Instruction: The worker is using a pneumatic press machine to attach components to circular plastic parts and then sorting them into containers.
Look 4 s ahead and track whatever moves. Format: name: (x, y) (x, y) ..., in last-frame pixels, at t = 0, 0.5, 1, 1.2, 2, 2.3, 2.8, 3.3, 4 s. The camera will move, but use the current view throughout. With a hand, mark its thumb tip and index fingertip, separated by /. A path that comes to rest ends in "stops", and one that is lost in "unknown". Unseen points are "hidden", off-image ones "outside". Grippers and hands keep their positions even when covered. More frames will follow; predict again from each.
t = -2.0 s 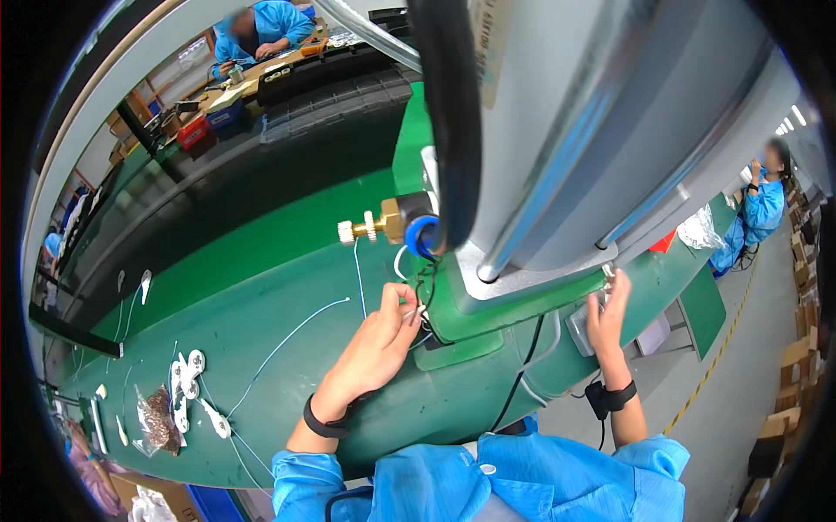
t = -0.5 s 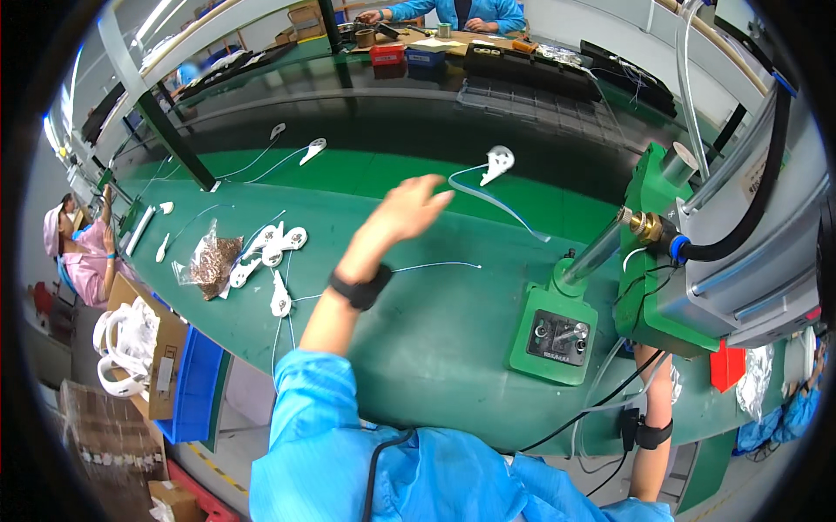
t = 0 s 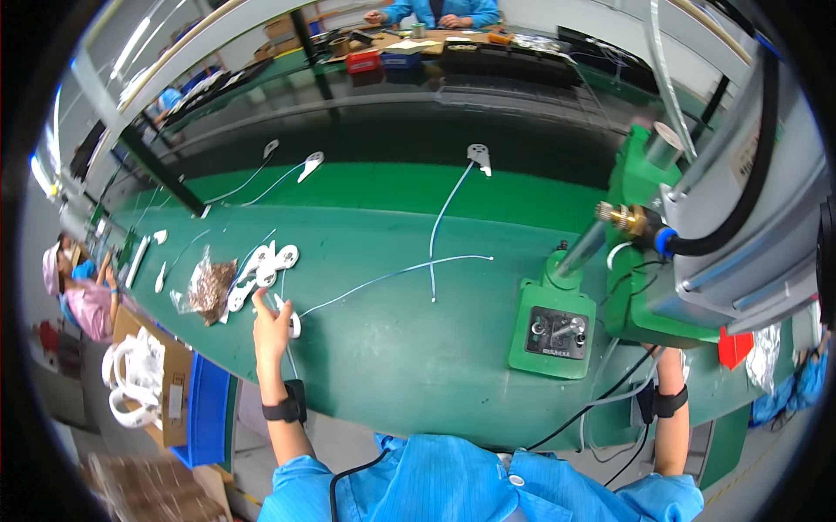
white round plastic part with blue wire: (291, 321) (403, 326) (501, 321) (574, 340) hidden hidden hidden (550, 322) (567, 323)
left hand: (287, 304)/(269, 294) (413, 352)/(409, 308) (511, 348)/(491, 291) (577, 352)/(574, 300) (583, 347)/(573, 305) (583, 345)/(572, 305) (579, 350)/(572, 303) (549, 334)/(546, 308) (556, 323)/(554, 297)
right hand: (650, 337)/(650, 325) (644, 329)/(648, 316) (678, 321)/(685, 306) (698, 335)/(703, 327) (596, 326)/(595, 311) (599, 330)/(596, 319) (629, 335)/(627, 318) (665, 371)/(683, 351) (692, 370)/(711, 355)

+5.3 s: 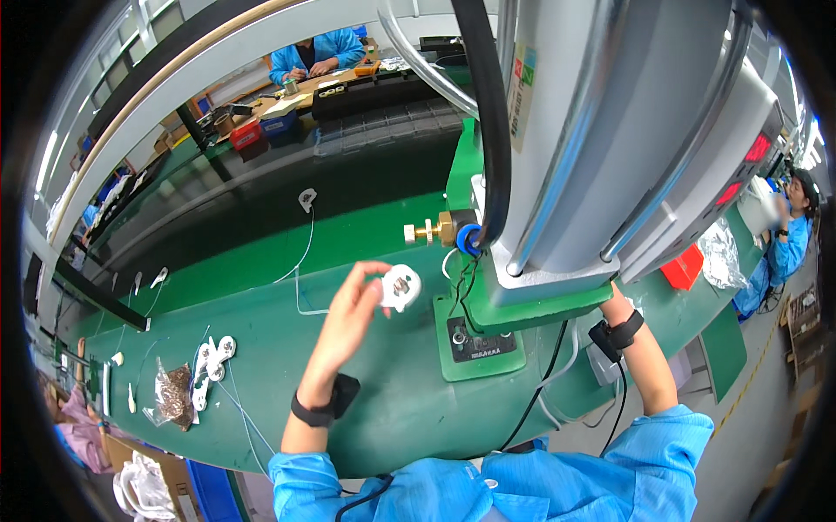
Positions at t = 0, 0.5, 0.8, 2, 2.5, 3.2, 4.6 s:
white round plastic part with blue wire: (398, 287) (483, 337) (485, 336) (475, 340) (479, 337) (342, 203) (370, 180)
white round plastic part with blue wire: (307, 200) (307, 200) (307, 200) (307, 200) (307, 200) (307, 200) (424, 290)
left hand: (381, 283)/(391, 273) (488, 348)/(482, 307) (484, 345)/(470, 319) (472, 352)/(458, 306) (468, 344)/(465, 319) (334, 215)/(325, 195) (422, 301)/(409, 275)
right hand: (562, 254)/(564, 241) (587, 280)/(586, 265) (556, 298)/(547, 281) (626, 316)/(638, 279) (622, 308)/(635, 282) (646, 324)/(655, 300) (561, 278)/(556, 252)

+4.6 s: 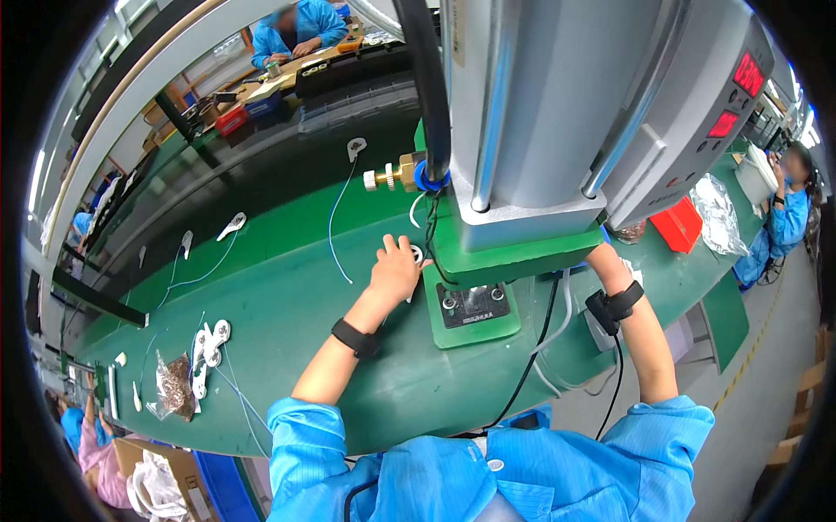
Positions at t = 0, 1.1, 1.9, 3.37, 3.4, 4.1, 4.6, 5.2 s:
white round plastic part with blue wire: (414, 256) (499, 287) (494, 288) (429, 274) (427, 269) hidden hidden hidden
white round plastic part with blue wire: (232, 226) (232, 226) (232, 226) (232, 226) (232, 226) (368, 182) (463, 308) (474, 312)
left hand: (415, 269)/(401, 243) (463, 294)/(464, 276) (478, 303)/(464, 270) (440, 283)/(452, 267) (437, 279)/(451, 265) (374, 188)/(372, 177) (469, 325)/(459, 287) (495, 314)/(486, 275)
right hand: (558, 241)/(551, 214) (552, 259)/(546, 245) (489, 285)/(479, 266) (561, 233)/(558, 211) (561, 234)/(558, 211) (586, 276)/(580, 265) (522, 279)/(522, 256) (524, 280)/(526, 260)

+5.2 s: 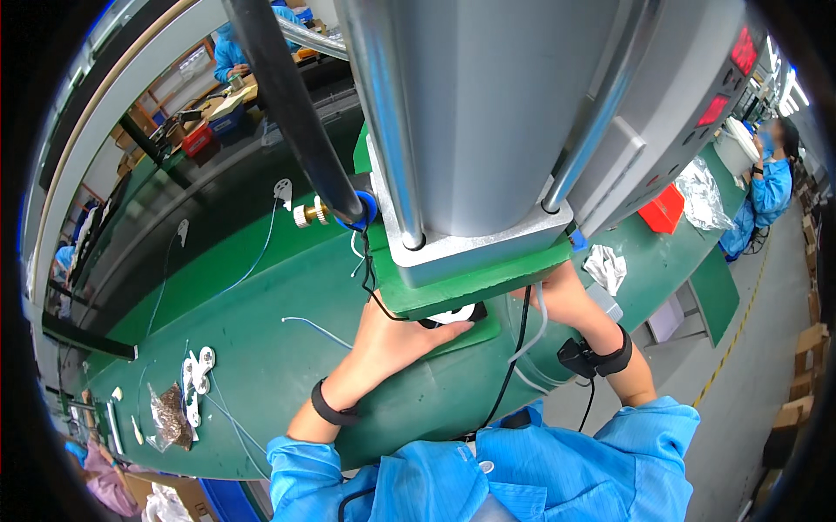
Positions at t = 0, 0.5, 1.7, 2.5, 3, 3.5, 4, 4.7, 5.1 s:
white round plastic part with blue wire: (451, 316) hidden hidden (458, 310) (402, 325) (294, 188) (283, 186) stops
white round plastic part with blue wire: (283, 192) (283, 192) (283, 192) (283, 192) (283, 192) hidden hidden (297, 319) (277, 318)
left hand: (469, 322)/(455, 282) (463, 312)/(447, 268) (466, 316)/(447, 296) (426, 316)/(421, 302) (437, 310)/(430, 282) (311, 203)/(294, 187) (394, 199)/(389, 198) (313, 313)/(285, 307) (282, 323)/(268, 304)
right hand: (496, 283)/(497, 262) (494, 285)/(491, 262) (608, 286)/(621, 259) (589, 273)/(598, 250) (530, 222)/(527, 204) (530, 213)/(532, 187) (530, 235)/(528, 223) (574, 260)/(578, 254) (590, 270)/(588, 266)

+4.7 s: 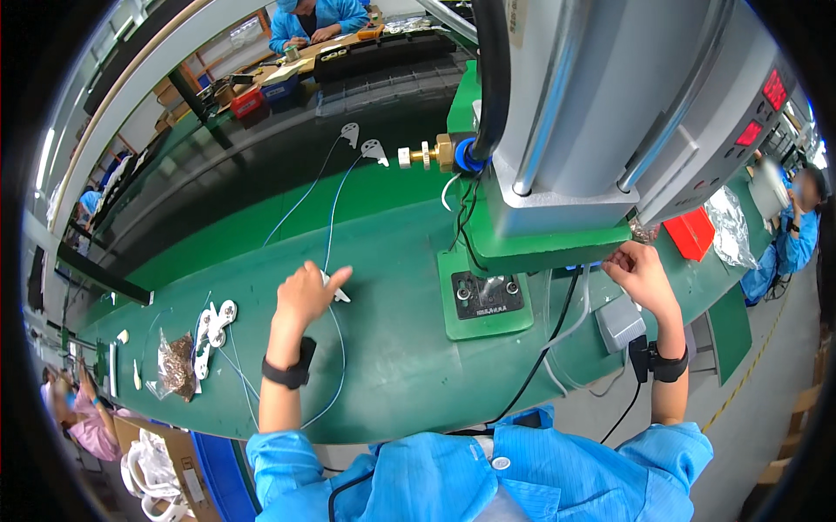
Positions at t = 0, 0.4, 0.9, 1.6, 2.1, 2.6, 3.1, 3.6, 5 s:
white round plastic part with blue wire: (333, 286) (311, 282) (453, 282) (514, 284) (508, 287) (503, 287) (498, 287) (484, 288) (387, 141)
left hand: (348, 283)/(319, 274) (313, 290)/(302, 269) (422, 276)/(433, 252) (497, 308)/(484, 262) (495, 306)/(485, 270) (500, 302)/(487, 277) (472, 301)/(463, 282) (474, 294)/(457, 291) (412, 208)/(408, 204)
right hand: (610, 268)/(614, 263) (622, 280)/(621, 276) (624, 268)/(623, 260) (594, 274)/(591, 265) (507, 280)/(500, 260) (516, 280)/(507, 260) (614, 301)/(645, 267) (588, 280)/(585, 257) (643, 315)/(647, 293)

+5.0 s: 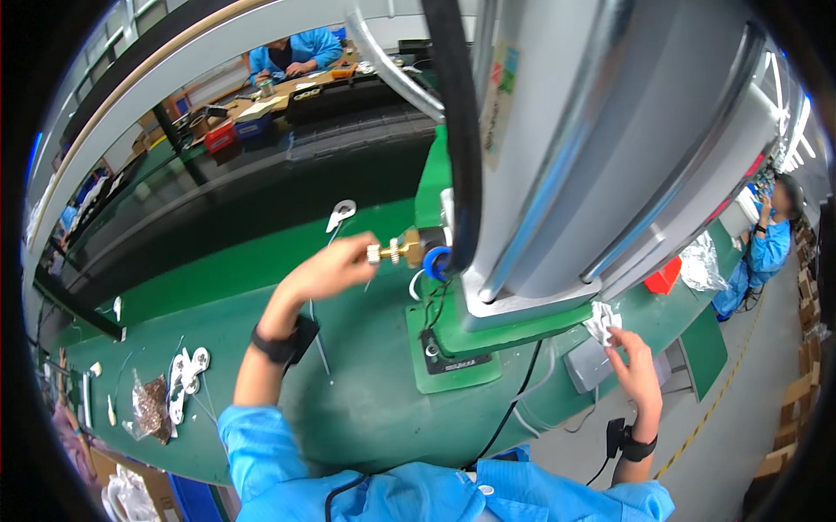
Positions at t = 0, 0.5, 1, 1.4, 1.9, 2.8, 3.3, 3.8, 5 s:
white round plastic part with blue wire: hidden (302, 306) (303, 330) (399, 342) (461, 348) hidden hidden hidden (416, 336)
left hand: (375, 267)/(371, 262) (319, 314)/(290, 293) (330, 341)/(297, 320) (431, 363)/(410, 314) (484, 363)/(465, 320) (473, 354)/(470, 331) (478, 343)/(472, 322) (471, 354)/(459, 332) (427, 349)/(421, 326)
right hand: (610, 353)/(613, 332) (568, 322)/(565, 301) (544, 304)/(537, 289) (546, 285)/(544, 269) (537, 285)/(533, 272) (539, 286)/(536, 264) (546, 286)/(547, 265) (531, 281)/(527, 261) (476, 334)/(469, 321)

